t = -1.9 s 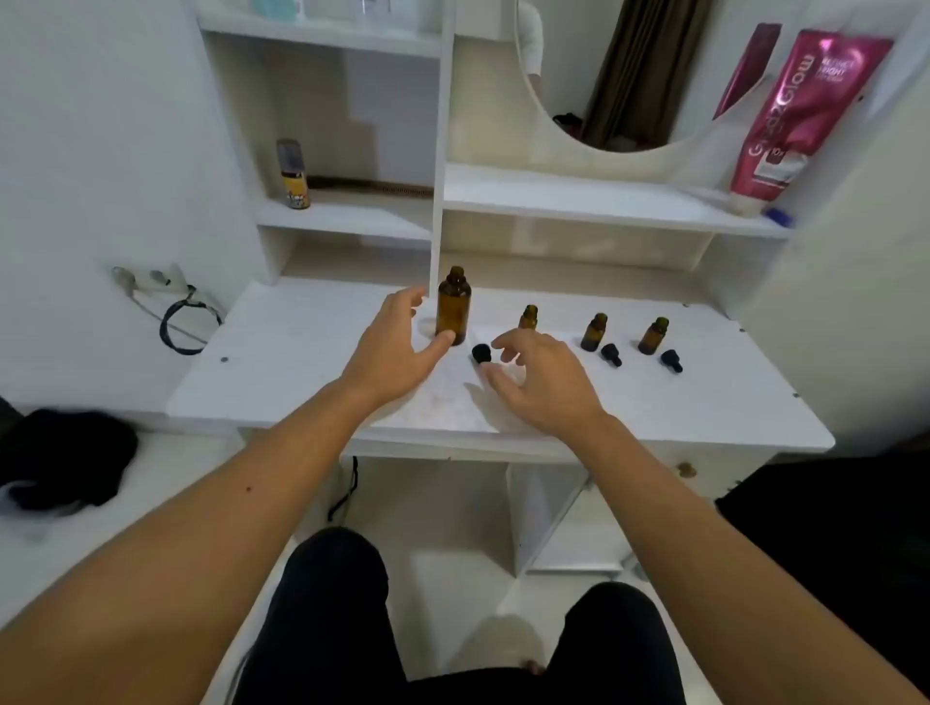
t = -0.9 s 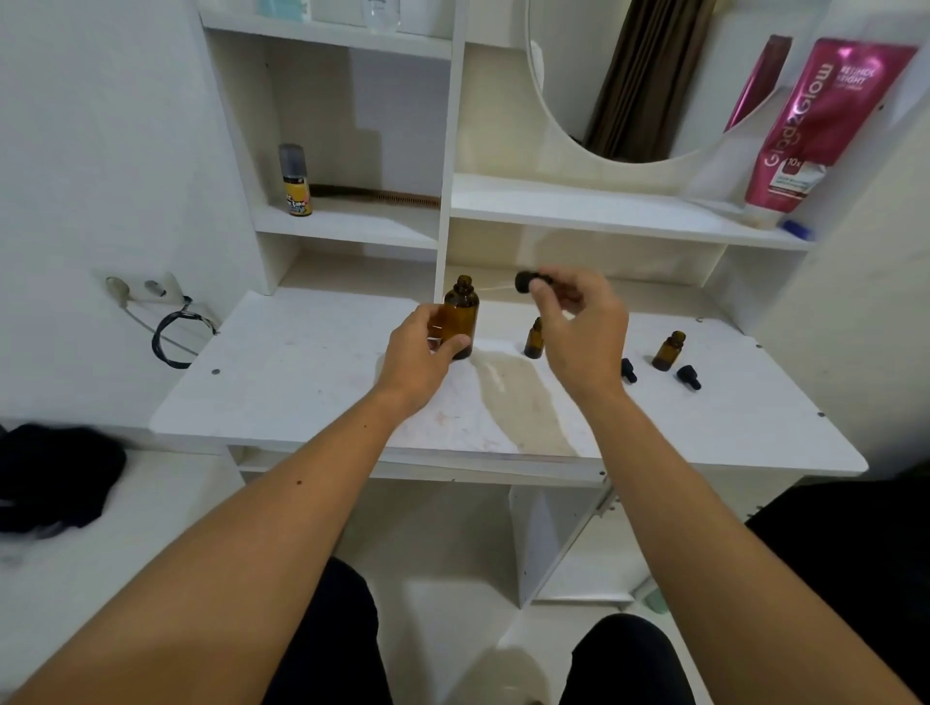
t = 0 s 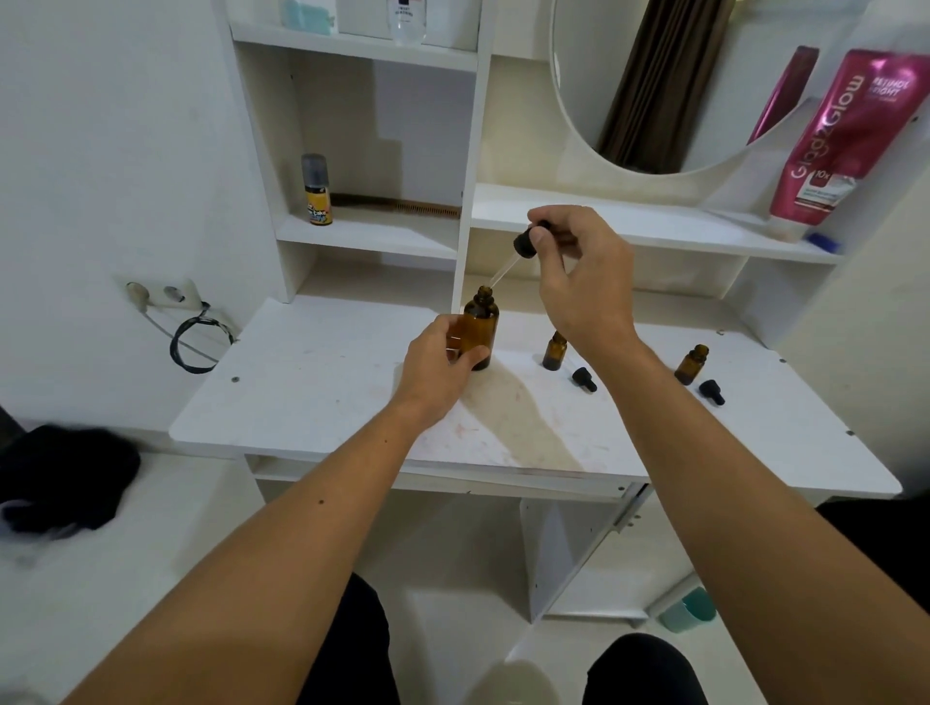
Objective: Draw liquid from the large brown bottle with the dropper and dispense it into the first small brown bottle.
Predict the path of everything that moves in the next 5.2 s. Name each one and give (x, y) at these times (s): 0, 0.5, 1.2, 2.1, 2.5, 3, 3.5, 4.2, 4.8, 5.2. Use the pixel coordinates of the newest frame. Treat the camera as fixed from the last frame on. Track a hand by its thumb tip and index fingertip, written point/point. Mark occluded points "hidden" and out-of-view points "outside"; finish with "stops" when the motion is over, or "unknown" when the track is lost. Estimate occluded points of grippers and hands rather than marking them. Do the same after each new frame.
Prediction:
large glass dropper with black cap: (526, 244) (489, 279) (496, 259) (605, 269) (601, 277) (580, 295) (573, 303) (581, 230) (506, 245) (490, 276)
left hand: (488, 346)/(467, 320) (487, 346)/(467, 321) (489, 347)/(466, 322) (558, 375)/(536, 335) (558, 356)/(544, 326) (553, 354)/(547, 336) (553, 354)/(549, 339) (509, 359)/(495, 342) (493, 345)/(466, 321) (492, 345)/(469, 322)
right hand: (544, 233)/(537, 216) (495, 260)/(494, 260) (504, 241)/(499, 239) (616, 255)/(611, 247) (611, 263)/(608, 256) (590, 282)/(584, 285) (580, 289)/(575, 294) (592, 212)/(590, 205) (512, 227)/(510, 221) (494, 258)/(495, 263)

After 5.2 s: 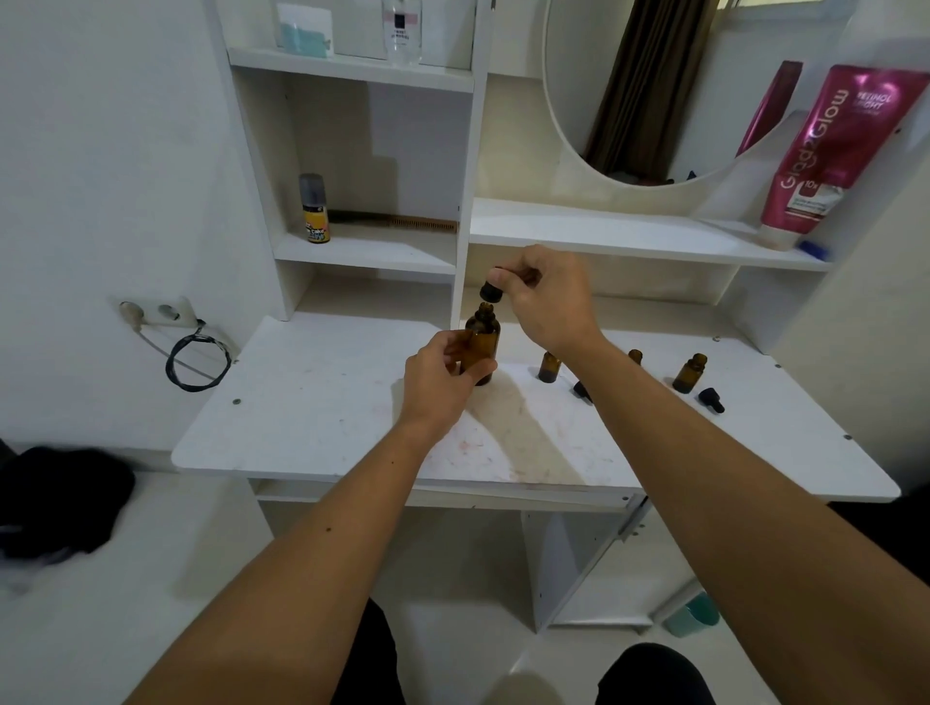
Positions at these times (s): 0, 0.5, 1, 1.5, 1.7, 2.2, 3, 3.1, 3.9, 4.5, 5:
large glass dropper with black cap: (491, 292) (494, 277) (562, 246) (604, 281) (602, 287) (570, 319) (573, 316) (578, 305) (529, 236) (493, 287) (496, 284)
left hand: (494, 359)/(470, 336) (496, 360)/(468, 334) (498, 365)/(463, 344) (569, 394)/(543, 353) (567, 379)/(542, 342) (555, 366)/(551, 350) (554, 370)/(550, 350) (558, 371)/(549, 348) (491, 370)/(459, 350) (488, 361)/(464, 335) (488, 362)/(465, 335)
right hand: (495, 274)/(495, 278) (499, 261)/(497, 256) (572, 228)/(570, 221) (612, 268)/(612, 261) (611, 274)/(610, 267) (576, 307)/(574, 307) (578, 303)/(575, 303) (585, 293)/(583, 290) (539, 221)/(540, 214) (500, 271)/(500, 267) (502, 270)/(499, 264)

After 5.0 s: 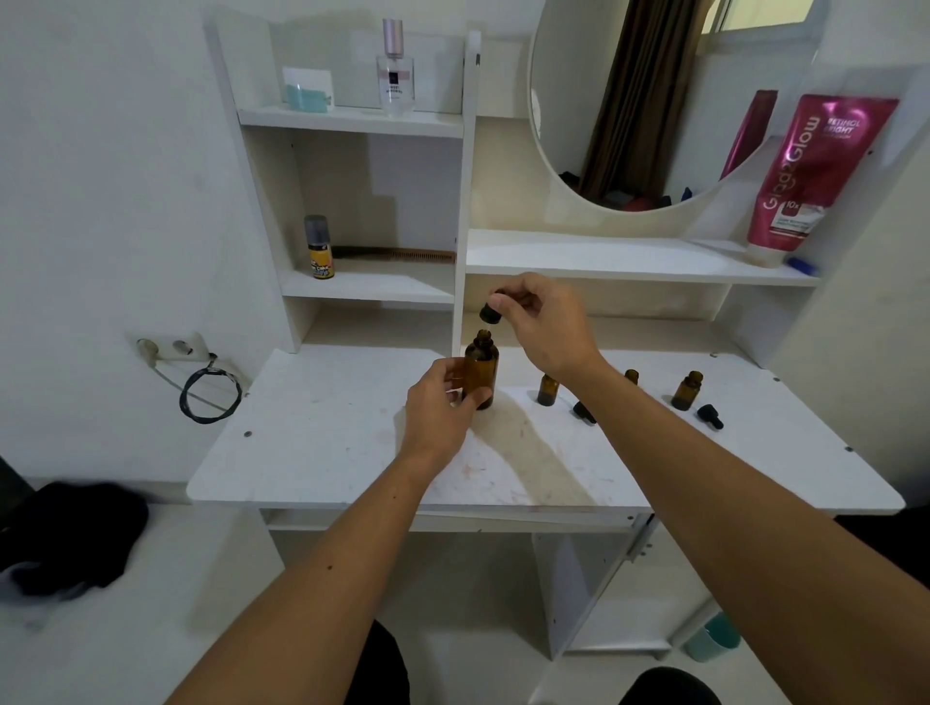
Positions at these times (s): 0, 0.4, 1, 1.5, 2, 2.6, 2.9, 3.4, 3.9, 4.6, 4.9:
large glass dropper with black cap: (491, 313) (542, 260) (593, 307) (572, 338) (562, 344) (571, 328) (547, 288) (504, 282) (484, 328) stops
left hand: (487, 387)/(465, 361) (491, 388)/(454, 364) (556, 411)/(532, 374) (553, 392)/(545, 371) (550, 392)/(546, 374) (553, 395)/(537, 367) (523, 406)/(515, 392) (498, 390)/(466, 359) (489, 386)/(466, 361) (489, 390)/(457, 365) (525, 409)/(506, 388)
right hand: (497, 300)/(494, 294) (553, 247)/(550, 237) (602, 297)/(601, 289) (580, 324)/(577, 325) (570, 331)/(565, 333) (576, 315)/(573, 309) (557, 272)/(555, 264) (512, 265)/(512, 257) (488, 312)/(485, 304) (541, 343)/(545, 325) (593, 395)/(600, 378)

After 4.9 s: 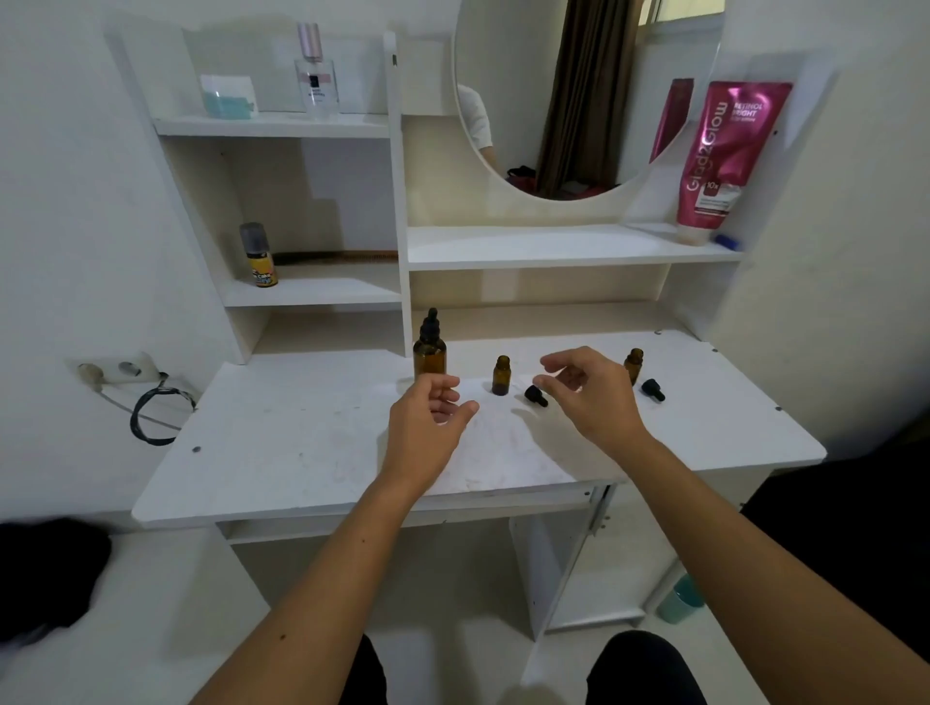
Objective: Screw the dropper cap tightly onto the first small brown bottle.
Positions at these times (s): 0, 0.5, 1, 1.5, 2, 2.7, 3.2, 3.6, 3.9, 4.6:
small black dropper cap: (535, 394) (537, 396) (549, 362) (510, 346) (505, 354) stops
left hand: (474, 398)/(455, 380) (508, 390)/(491, 364) (508, 379)/(495, 358) (507, 381)/(501, 363) (504, 381)/(501, 365) (500, 383)/(499, 367) (500, 382)/(499, 364) stops
right hand: (539, 380)/(545, 363) (550, 398)/(551, 393) (565, 360)/(565, 350) (523, 341)/(516, 330) (505, 356)/(509, 338) (503, 363)/(513, 352) stops

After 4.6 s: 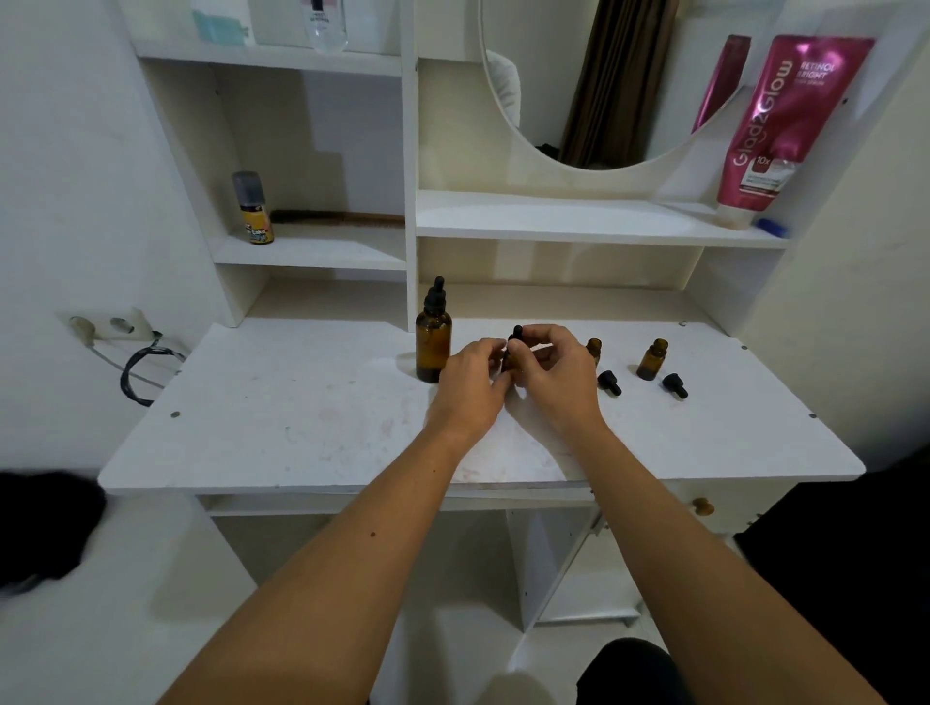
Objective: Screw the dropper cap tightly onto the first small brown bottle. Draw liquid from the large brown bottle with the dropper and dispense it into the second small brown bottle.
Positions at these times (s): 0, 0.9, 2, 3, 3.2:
large glass dropper with black cap: (436, 297) (437, 299) (472, 239) (652, 291) (646, 293)
left hand: (511, 371)/(505, 341) (447, 359)/(423, 333) (451, 366)/(419, 335) (595, 401)/(570, 359) (598, 381)/(571, 342)
right hand: (515, 343)/(521, 332) (441, 287)/(440, 281) (480, 227)/(479, 224) (668, 279)/(661, 276) (659, 283)/(657, 277)

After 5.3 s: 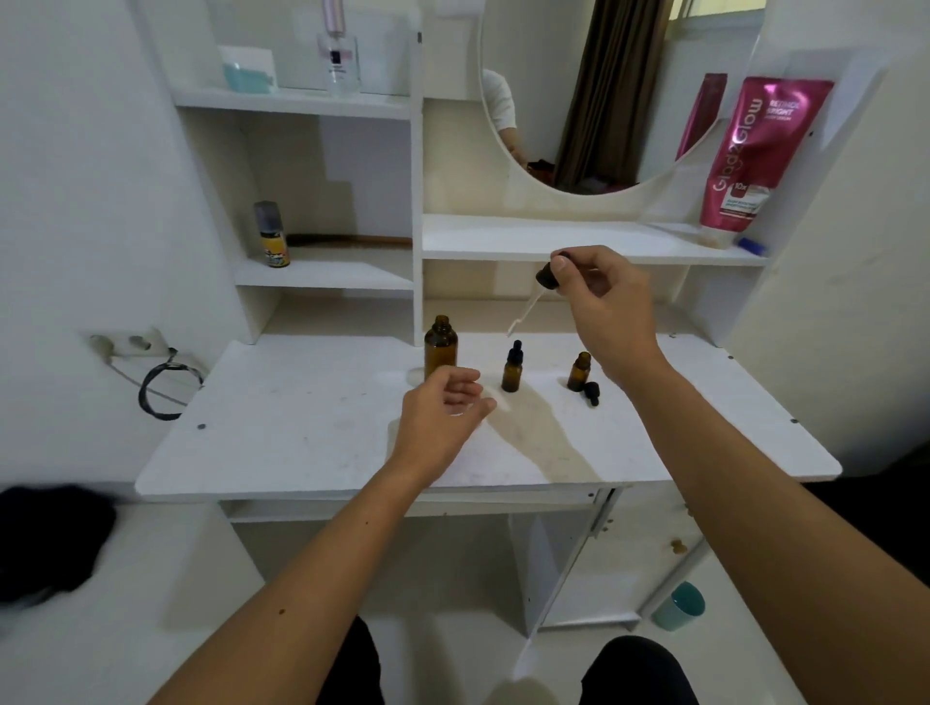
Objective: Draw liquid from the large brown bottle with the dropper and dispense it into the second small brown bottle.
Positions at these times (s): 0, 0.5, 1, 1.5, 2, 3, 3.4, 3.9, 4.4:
large glass dropper with black cap: (549, 276) (470, 263) (445, 302) (442, 290) (488, 237) (620, 309) (601, 329) (595, 329) (619, 299)
left hand: (494, 398)/(478, 377) (455, 376)/(426, 347) (448, 374)/(426, 349) (450, 375)/(426, 350) (452, 378)/(415, 358) (584, 375)/(571, 353) (579, 373)/(576, 361) (576, 371)/(577, 363) (572, 383)/(558, 360)
right hand: (560, 263)/(554, 261) (479, 251)/(476, 246) (446, 286)/(448, 292) (446, 278)/(446, 274) (498, 223)/(495, 216) (629, 300)/(625, 297) (607, 318)/(606, 324) (602, 318)/(596, 323) (628, 287)/(624, 284)

